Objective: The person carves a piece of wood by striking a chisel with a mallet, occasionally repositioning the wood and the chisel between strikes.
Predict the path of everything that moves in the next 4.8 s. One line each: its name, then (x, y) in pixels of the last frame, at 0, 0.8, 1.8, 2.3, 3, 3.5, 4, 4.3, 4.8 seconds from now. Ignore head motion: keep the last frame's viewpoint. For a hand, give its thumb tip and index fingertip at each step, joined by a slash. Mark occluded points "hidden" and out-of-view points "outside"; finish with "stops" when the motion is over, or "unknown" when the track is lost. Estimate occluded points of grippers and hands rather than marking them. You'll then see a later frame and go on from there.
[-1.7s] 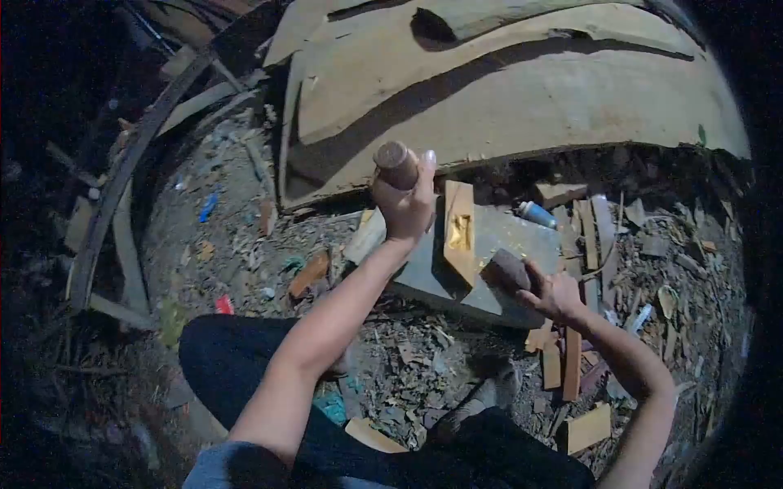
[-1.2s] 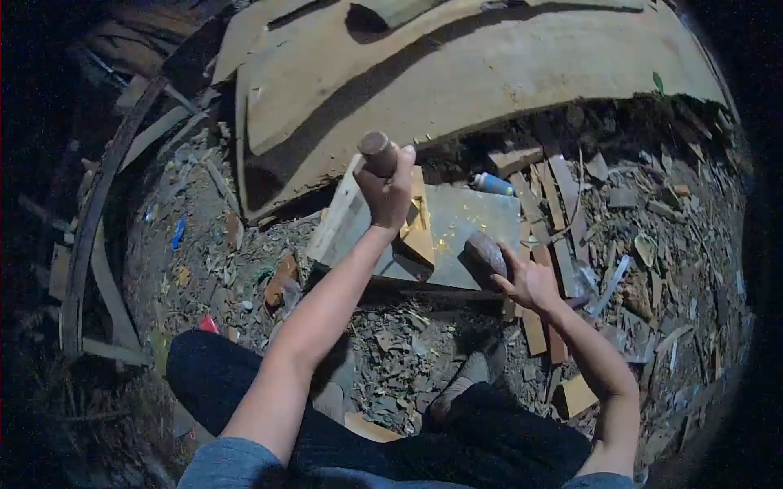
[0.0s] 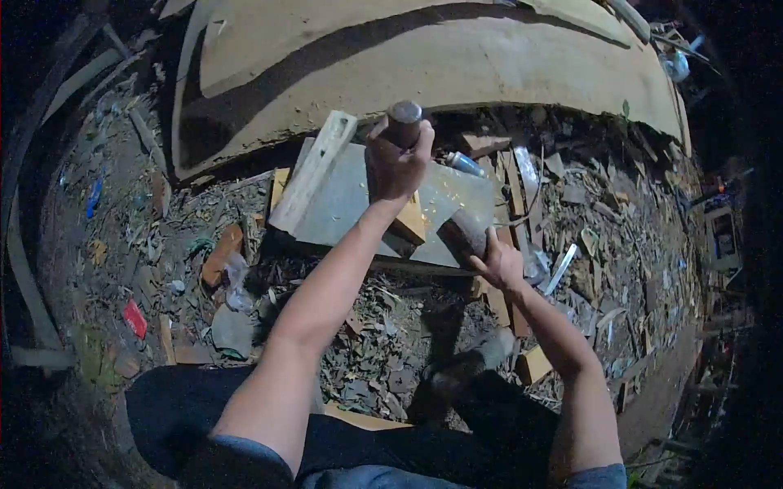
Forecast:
wooden-handled chisel: (403, 134) (401, 145) (416, 137) (405, 149) (404, 151) (403, 153) (390, 149) (353, 149) (406, 140)
dark wooden block mallet: (469, 237) (470, 235) (472, 237) (468, 119) (486, 129) (484, 164) (430, 223) (424, 234) (419, 238)
yellow wood piece with carved slot: (411, 218) (411, 218) (411, 218) (411, 218) (411, 218) (411, 218) (416, 187) (416, 189) (422, 192)
left hand: (421, 123)/(414, 137) (427, 132)/(419, 146) (441, 131)/(430, 135) (439, 128)/(431, 122) (445, 145)/(433, 142) (430, 143)/(418, 148) (416, 131)/(404, 138) (375, 114)/(362, 127) (435, 133)/(422, 139)
right hand: (472, 258)/(490, 234) (470, 256)/(490, 228) (469, 256)/(490, 231) (474, 170)/(504, 121) (493, 176)/(527, 142) (486, 168)/(473, 170) (428, 226)/(431, 231) (418, 241)/(424, 239) (412, 249)/(429, 248)

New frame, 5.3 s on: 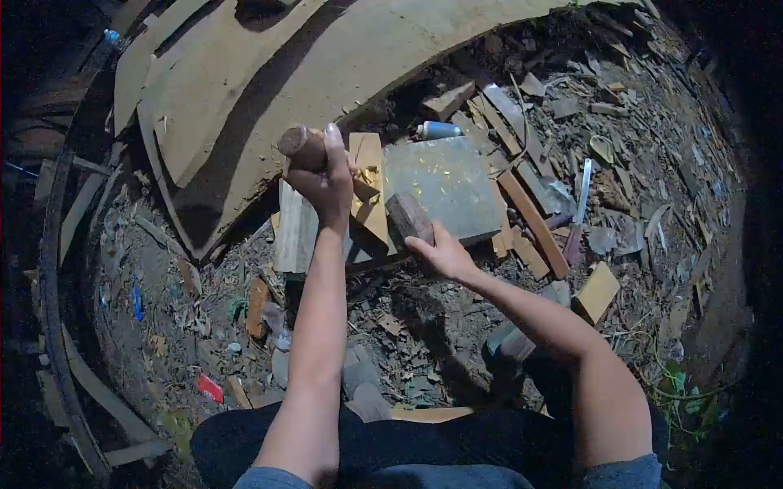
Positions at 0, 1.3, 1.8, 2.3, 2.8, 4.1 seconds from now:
wooden-handled chisel: (316, 156) hidden hidden (288, 183) (305, 167) (330, 150)
dark wooden block mallet: (412, 225) (296, 115) (343, 145) (394, 186) (402, 179) (425, 192)
left hand: (330, 126)/(327, 141) (351, 141)/(346, 136) (328, 146)/(323, 133) (280, 153)/(283, 169) (310, 135)/(306, 144) (337, 119)/(336, 132)
right hand: (408, 240)/(431, 230) (333, 194)/(370, 110) (354, 187)/(390, 153) (404, 209)/(419, 179) (402, 196)/(411, 185) (427, 195)/(421, 196)

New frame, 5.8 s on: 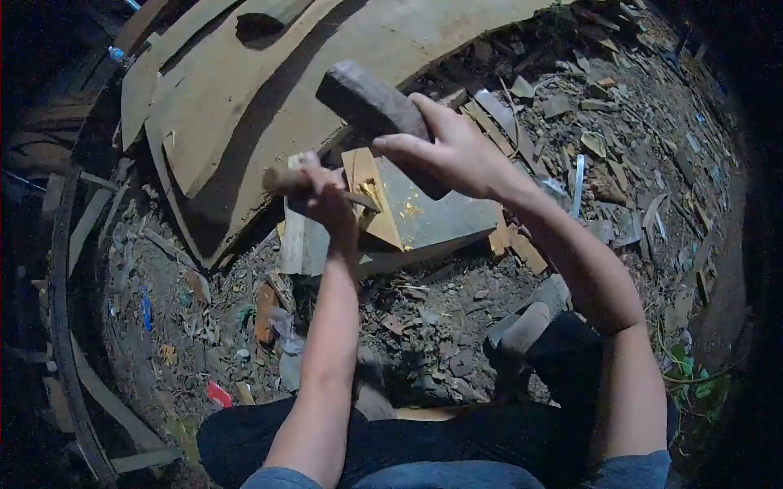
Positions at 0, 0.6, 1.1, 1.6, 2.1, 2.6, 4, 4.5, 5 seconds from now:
wooden-handled chisel: (311, 188) (305, 178) (314, 162) (312, 180) (311, 197) (309, 215) (323, 160) (311, 181) (300, 202)
dark wooden block mallet: (384, 120) (381, 140) (378, 137) (291, 90) (325, 123) (372, 149) (318, 77) (316, 148) (353, 150)
yellow wood piece with carved slot: (371, 198) (371, 198) (371, 198) (371, 198) (371, 198) (381, 204) (391, 221) stops
left hand: (306, 158)/(313, 174) (307, 147)/(308, 161) (330, 140)/(326, 148) (348, 137)/(346, 146) (328, 158)/(331, 167) (293, 188)/(309, 203) (336, 138)/(342, 152) (322, 153)/(338, 173) (276, 173)/(303, 192)
right hand: (383, 148)/(403, 122) (377, 161)/(406, 143) (378, 159)/(405, 142) (336, 158)/(361, 94) (346, 162)/(367, 105) (369, 182)/(399, 151) (348, 149)/(373, 73) (348, 191)/(358, 128) (363, 189)/(386, 155)

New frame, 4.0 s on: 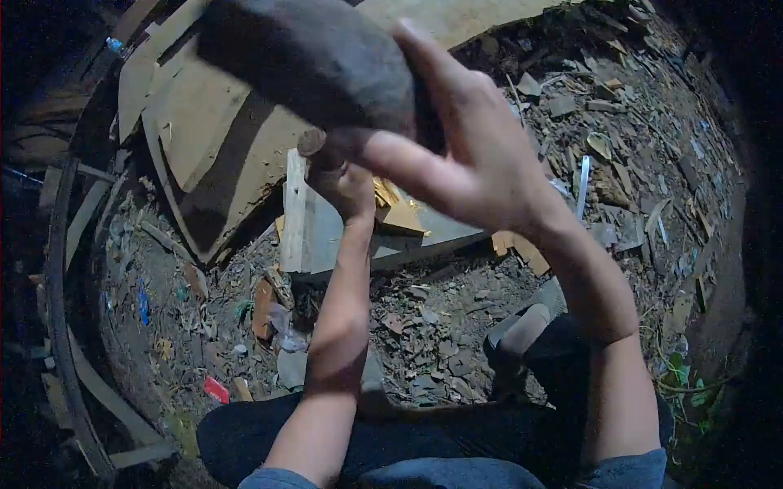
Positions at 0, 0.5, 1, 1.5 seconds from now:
wooden-handled chisel: (325, 156) (312, 178) (300, 200) (350, 147)
dark wooden block mallet: (324, 71) (320, 148) (358, 148) (435, 167)
left hand: (339, 133)/(345, 148) (325, 150)/(340, 170) (276, 169)/(304, 189) (366, 140)/(361, 144)
right hand: (358, 154)/(386, 68) (353, 194)/(365, 127) (369, 191)/(393, 153) (431, 170)/(435, 186)

